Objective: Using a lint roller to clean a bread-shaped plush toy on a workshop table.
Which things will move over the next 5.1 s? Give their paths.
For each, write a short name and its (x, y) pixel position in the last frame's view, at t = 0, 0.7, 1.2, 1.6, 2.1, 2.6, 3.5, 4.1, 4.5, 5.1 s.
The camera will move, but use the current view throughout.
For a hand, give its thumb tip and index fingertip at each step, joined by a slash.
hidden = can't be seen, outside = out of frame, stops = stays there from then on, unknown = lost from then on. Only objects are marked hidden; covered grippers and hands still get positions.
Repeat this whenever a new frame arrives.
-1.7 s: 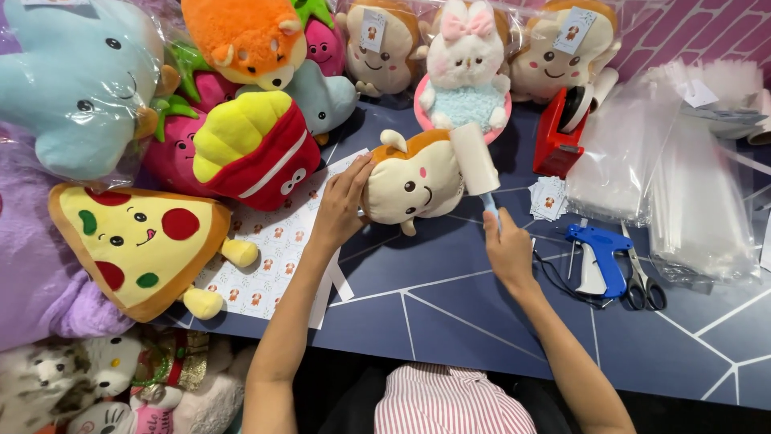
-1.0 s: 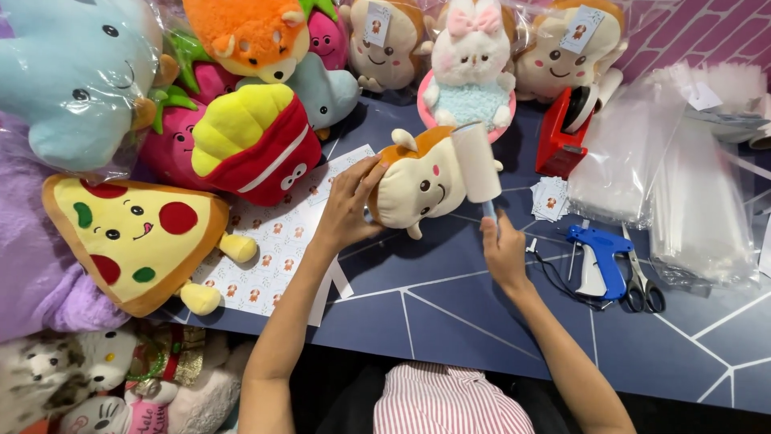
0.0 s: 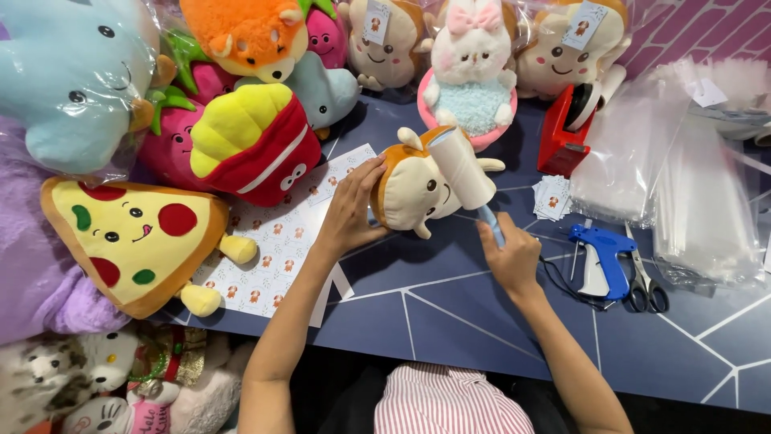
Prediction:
bread-shaped plush toy: (422, 180) (426, 188) (421, 188) (418, 189) (414, 187) (411, 187) (400, 183) (398, 181) (400, 183) (406, 183)
lint roller with blue handle: (466, 177) (412, 221) (423, 210) (472, 171) (472, 170) (459, 178) (428, 183) (416, 192) (411, 197) (436, 193)
left hand: (396, 223)/(388, 166) (403, 228)/(380, 165) (398, 227)/(374, 165) (394, 225)/(370, 164) (388, 224)/(366, 166) (388, 223)/(368, 162) (394, 218)/(361, 156) (392, 217)/(358, 155) (393, 217)/(360, 156) (381, 222)/(355, 148)
right hand: (480, 224)/(491, 226) (441, 254)/(453, 250) (449, 248)/(458, 250) (482, 215)/(484, 235) (482, 214)/(487, 231) (473, 222)/(480, 231) (458, 230)/(475, 235) (445, 235)/(463, 240) (441, 242)/(457, 243) (458, 236)/(467, 241)

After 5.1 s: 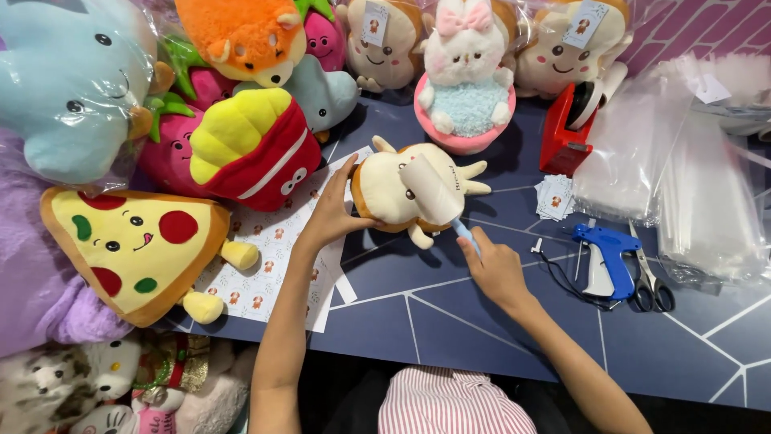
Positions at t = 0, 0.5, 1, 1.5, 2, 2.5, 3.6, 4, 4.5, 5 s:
lint roller with blue handle: (437, 197) (445, 198) (463, 188) (468, 186) (470, 185) (485, 177) (484, 184) (465, 192) (459, 194) (479, 181)
left hand: (382, 228)/(355, 154) (378, 226)/(362, 159) (380, 222)/(374, 162) (372, 218)/(377, 162) (371, 215)/(376, 162) (370, 215)/(375, 163) (376, 216)/(371, 162) (377, 216)/(371, 161) (375, 217)/(377, 164) (370, 217)/(384, 169)
right hand: (460, 240)/(470, 245) (464, 239)/(474, 246) (480, 232)/(488, 236) (483, 231)/(494, 236) (483, 228)/(492, 231) (499, 223)/(505, 234) (502, 228)/(506, 243) (483, 234)/(491, 243) (477, 237)/(486, 248) (493, 232)/(498, 241)

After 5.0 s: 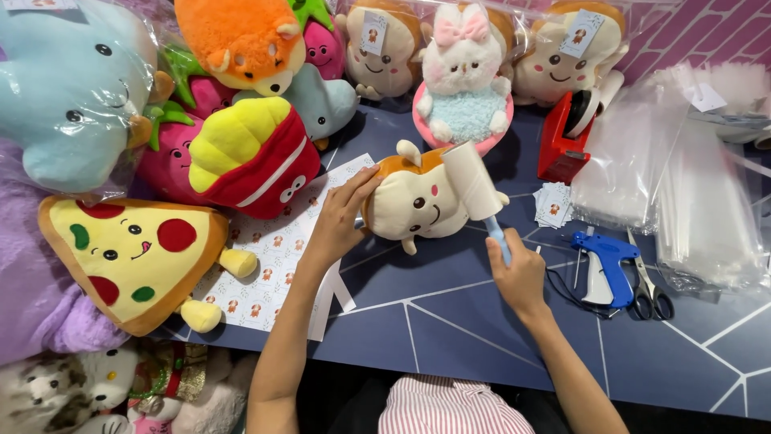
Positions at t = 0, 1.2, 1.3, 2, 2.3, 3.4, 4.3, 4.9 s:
lint roller with blue handle: (477, 189) (489, 184) (488, 187) (442, 216) (482, 187) (489, 185) (496, 180) (482, 186)
left hand: (369, 226)/(383, 178) (367, 218)/(379, 173) (369, 219)/(381, 173) (384, 226)/(390, 178) (381, 223)/(388, 175) (373, 219)/(380, 170) (400, 225)/(357, 161) (394, 226)/(370, 173)
right hand: (492, 240)/(496, 249) (494, 234)/(490, 245) (493, 236)/(492, 246) (468, 252)/(476, 255) (495, 236)/(499, 245) (498, 236)/(490, 240) (503, 230)/(492, 240) (492, 236)/(484, 244)

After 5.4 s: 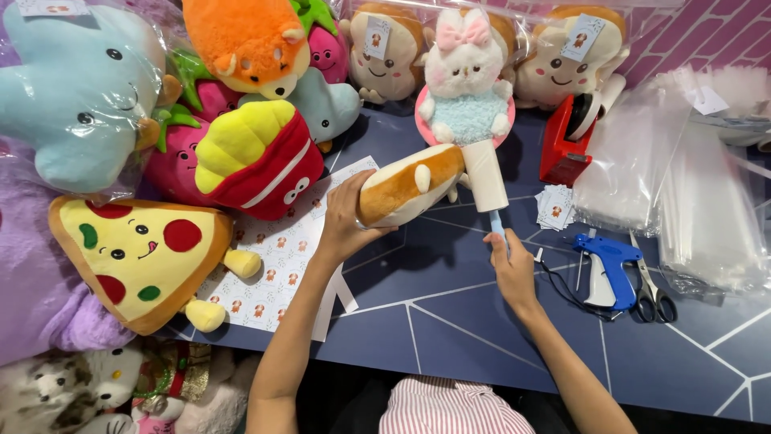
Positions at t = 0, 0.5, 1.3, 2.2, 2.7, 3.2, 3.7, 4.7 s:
lint roller with blue handle: (488, 184) (491, 183) (438, 224) (444, 223) (443, 223) (453, 219) (463, 206) (438, 226)
left hand: (398, 229)/(373, 172) (402, 232)/(379, 176) (402, 231)/(382, 178) (405, 234)/(387, 183) (404, 231)/(381, 180) (402, 231)/(379, 178) (404, 229)/(378, 175) (403, 227)/(373, 175)
right hand: (496, 234)/(486, 246) (500, 232)/(489, 244) (462, 263)/(470, 259) (469, 263)/(472, 255) (468, 262)/(474, 253) (476, 258)/(478, 250) (483, 252)/(487, 245) (467, 261)/(468, 254)

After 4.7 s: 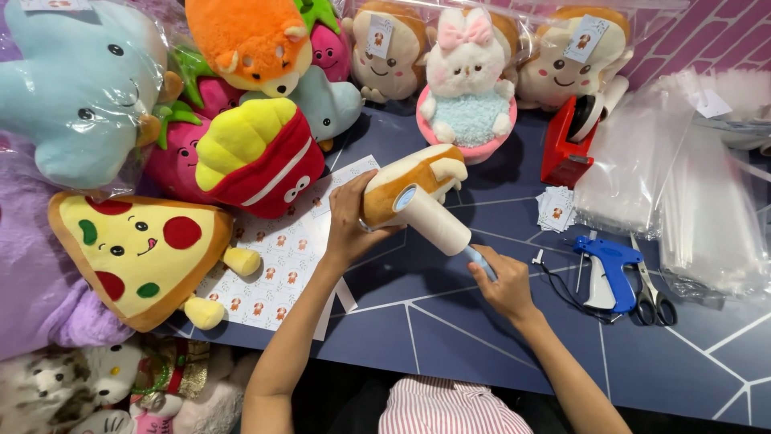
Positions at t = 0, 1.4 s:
lint roller with blue handle: (440, 225) (459, 207)
right hand: (468, 262)/(469, 255) (483, 252)/(476, 252)

